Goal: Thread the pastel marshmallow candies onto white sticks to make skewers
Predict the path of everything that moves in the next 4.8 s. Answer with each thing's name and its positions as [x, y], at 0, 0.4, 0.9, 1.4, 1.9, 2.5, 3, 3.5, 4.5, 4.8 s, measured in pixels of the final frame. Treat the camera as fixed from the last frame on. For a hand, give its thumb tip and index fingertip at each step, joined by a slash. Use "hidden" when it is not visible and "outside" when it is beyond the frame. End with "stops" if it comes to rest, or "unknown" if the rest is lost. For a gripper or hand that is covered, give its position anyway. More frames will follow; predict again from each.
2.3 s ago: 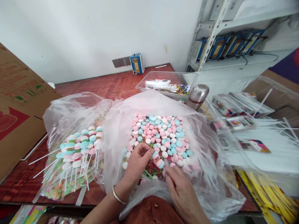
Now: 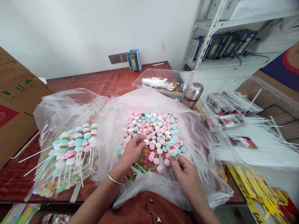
marshmallow skewer on white stick: [173, 148] [171, 138] [172, 139] [173, 145] [168, 155] [166, 155] [165, 153] [159, 150] [134, 151] [55, 135]
white and blue marshmallow: hidden hidden hidden [160, 137] [157, 137] [157, 138] [159, 140] [153, 137] [130, 143] [54, 127]
left hand: [147, 141]/[147, 140] [158, 137]/[159, 135] [157, 142]/[157, 141] [162, 139]/[158, 130] [161, 141]/[159, 133] [161, 141]/[157, 137] [161, 143]/[161, 138] [153, 128]/[157, 133] [129, 141]/[136, 142] [64, 126]/[65, 121]
right hand: [171, 158]/[173, 167] [169, 145]/[169, 152] [171, 147]/[170, 153] [175, 155]/[169, 159] [171, 165]/[165, 168] [169, 164]/[163, 169] [167, 161]/[161, 167] [164, 161]/[159, 164] [140, 165]/[135, 170] [145, 178]/[144, 188]

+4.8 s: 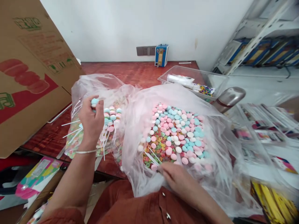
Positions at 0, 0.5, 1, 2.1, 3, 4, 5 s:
marshmallow skewer on white stick: [95, 108] [95, 115] [94, 119] stops
marshmallow skewer on white stick: [155, 156] [156, 155] [181, 162] [190, 154] [179, 152] [179, 146] [178, 145]
left hand: [103, 103]/[103, 98] [106, 105]/[102, 103] [166, 166]/[170, 161] [163, 131]/[165, 133] [154, 127]/[159, 128] [176, 136]/[172, 131] [176, 138]/[175, 134]
right hand: [163, 168]/[160, 176] [163, 158]/[163, 163] [179, 164]/[180, 167] [194, 165]/[188, 156] [187, 163]/[182, 158] [182, 155]/[174, 142] [181, 153]/[173, 142]

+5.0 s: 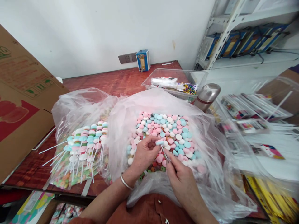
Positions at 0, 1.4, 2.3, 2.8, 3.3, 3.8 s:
marshmallow skewer on white stick: [165, 154] [159, 160] [156, 161] [155, 159] [158, 159] [163, 157]
blue and pink marshmallow: [159, 142] [158, 159] [156, 161] [155, 158] [158, 159] [163, 157]
left hand: [162, 146]/[162, 141] [145, 151]/[148, 149] [146, 152]/[151, 152] [146, 148]/[147, 146] [152, 147]/[150, 147] [162, 149]/[164, 152]
right hand: [169, 162]/[162, 150] [166, 166]/[164, 171] [161, 165]/[160, 170] [161, 163]/[160, 171] [163, 165]/[162, 173] [164, 160]/[164, 166]

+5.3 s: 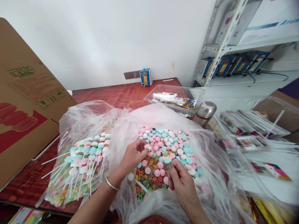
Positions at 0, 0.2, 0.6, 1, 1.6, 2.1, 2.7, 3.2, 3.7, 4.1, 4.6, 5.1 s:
marshmallow skewer on white stick: [167, 160] [168, 152] [171, 155] [168, 171] [168, 169] [169, 167] [170, 166] [175, 170] [174, 173] [169, 183] [168, 181] [164, 176]
blue and pink marshmallow: [167, 160] [168, 152] [170, 154] [169, 173] [169, 171] [170, 170] [172, 168] [178, 174] [176, 176] [173, 188] [172, 185] [166, 179]
green gummy ring: [166, 154] [167, 147] [166, 157] [166, 166] [165, 165] [168, 166] [168, 164] [174, 169] [172, 172] [168, 183] [167, 180] [163, 174]
pink and white marshmallow: [148, 148] [159, 154] [164, 158] [158, 151] [162, 154] [167, 162] [165, 160] [171, 165] [169, 167] [164, 177] [164, 175] [160, 169]
orange-red gummy ring: hidden hidden hidden hidden hidden hidden hidden hidden hidden [158, 169] [159, 167] [162, 163]
left hand: [149, 149]/[149, 146] [159, 154]/[159, 151] [168, 161]/[167, 154] [161, 153]/[161, 149] [162, 157]/[163, 152] [164, 163]/[171, 159] [151, 155]/[153, 157] [146, 162]/[149, 161] [163, 179]/[162, 179] [157, 167]/[158, 169] [159, 167]/[159, 169] [160, 158]/[165, 160]
right hand: [168, 165]/[168, 172] [167, 161]/[167, 162] [170, 163]/[168, 164] [172, 184]/[171, 196] [167, 180]/[164, 188] [168, 173]/[167, 183] [176, 177]/[172, 178] [184, 183]/[180, 183] [182, 185]/[179, 189] [182, 199]/[176, 203] [179, 197]/[177, 206] [177, 195]/[167, 184]

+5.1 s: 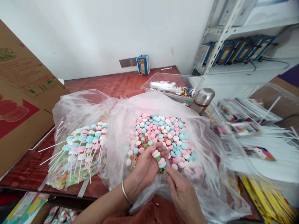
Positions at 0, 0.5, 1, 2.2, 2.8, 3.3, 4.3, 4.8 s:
marshmallow skewer on white stick: [160, 160] [165, 152] [167, 163] [166, 165] [176, 158] [176, 158] [172, 156] [171, 156]
blue and pink marshmallow: [162, 163] [168, 157] [171, 167] [168, 169] [177, 163] [177, 163] [174, 161] [173, 161]
green gummy ring: [159, 159] [165, 153] [167, 163] [166, 165] [176, 158] [176, 158] [172, 156] [171, 156]
pink and white marshmallow: [156, 154] [163, 149] [164, 159] [164, 162] [174, 154] [174, 154] [170, 153] [169, 152]
red gummy ring: hidden hidden hidden [162, 156] [172, 149] [172, 150] [168, 148] [168, 148]
left hand: [157, 144]/[162, 145] [152, 143]/[161, 145] [154, 164]/[154, 166] [164, 154]/[168, 159] [158, 136]/[165, 135] [160, 138]/[164, 138] [165, 142]/[163, 138] [165, 144]/[163, 140]
right hand: [172, 176]/[163, 167] [170, 164]/[168, 170] [173, 173]/[175, 183] [172, 175]/[165, 174] [178, 165]/[173, 174] [178, 166]/[175, 174] [175, 165]/[175, 177] [173, 164]/[169, 170]

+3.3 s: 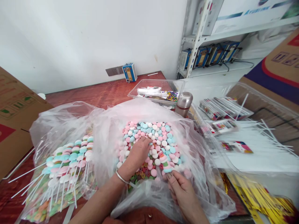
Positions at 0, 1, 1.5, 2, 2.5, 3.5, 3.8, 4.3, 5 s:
marshmallow skewer on white stick: [165, 164] [160, 163] [160, 163] [158, 159] [154, 160] [56, 152] [65, 153] [73, 154] [73, 154]
white stick: hidden hidden hidden hidden hidden hidden [135, 186] [139, 176] [166, 169]
blue and pink marshmallow: [167, 169] [163, 168] [162, 168] [160, 164] [157, 166] hidden hidden hidden hidden
green gummy ring: [165, 164] [160, 163] [160, 163] [159, 159] [155, 162] hidden hidden hidden hidden
pink and white marshmallow: [164, 160] [159, 159] [158, 159] [158, 155] [153, 157] hidden hidden hidden hidden
red gummy ring: [162, 156] [156, 155] [156, 154] [156, 151] [152, 153] hidden hidden hidden hidden
pastel two-tone marshmallow: hidden [151, 146] [153, 147] [154, 146] [150, 147] [57, 144] hidden hidden hidden
left hand: [149, 144]/[153, 144] [153, 149]/[151, 145] [154, 151]/[152, 147] [154, 147]/[152, 146] [153, 145]/[154, 150] [68, 143]/[67, 135] [80, 142]/[79, 142] [104, 160]/[109, 155] [129, 174]/[130, 170]
right hand: [168, 172]/[166, 181] [164, 173]/[165, 185] [162, 172]/[159, 179] [160, 169]/[157, 175] [158, 173]/[154, 175] [144, 179]/[140, 183] [143, 200]/[144, 212] [146, 180]/[146, 187] [154, 182]/[155, 192]

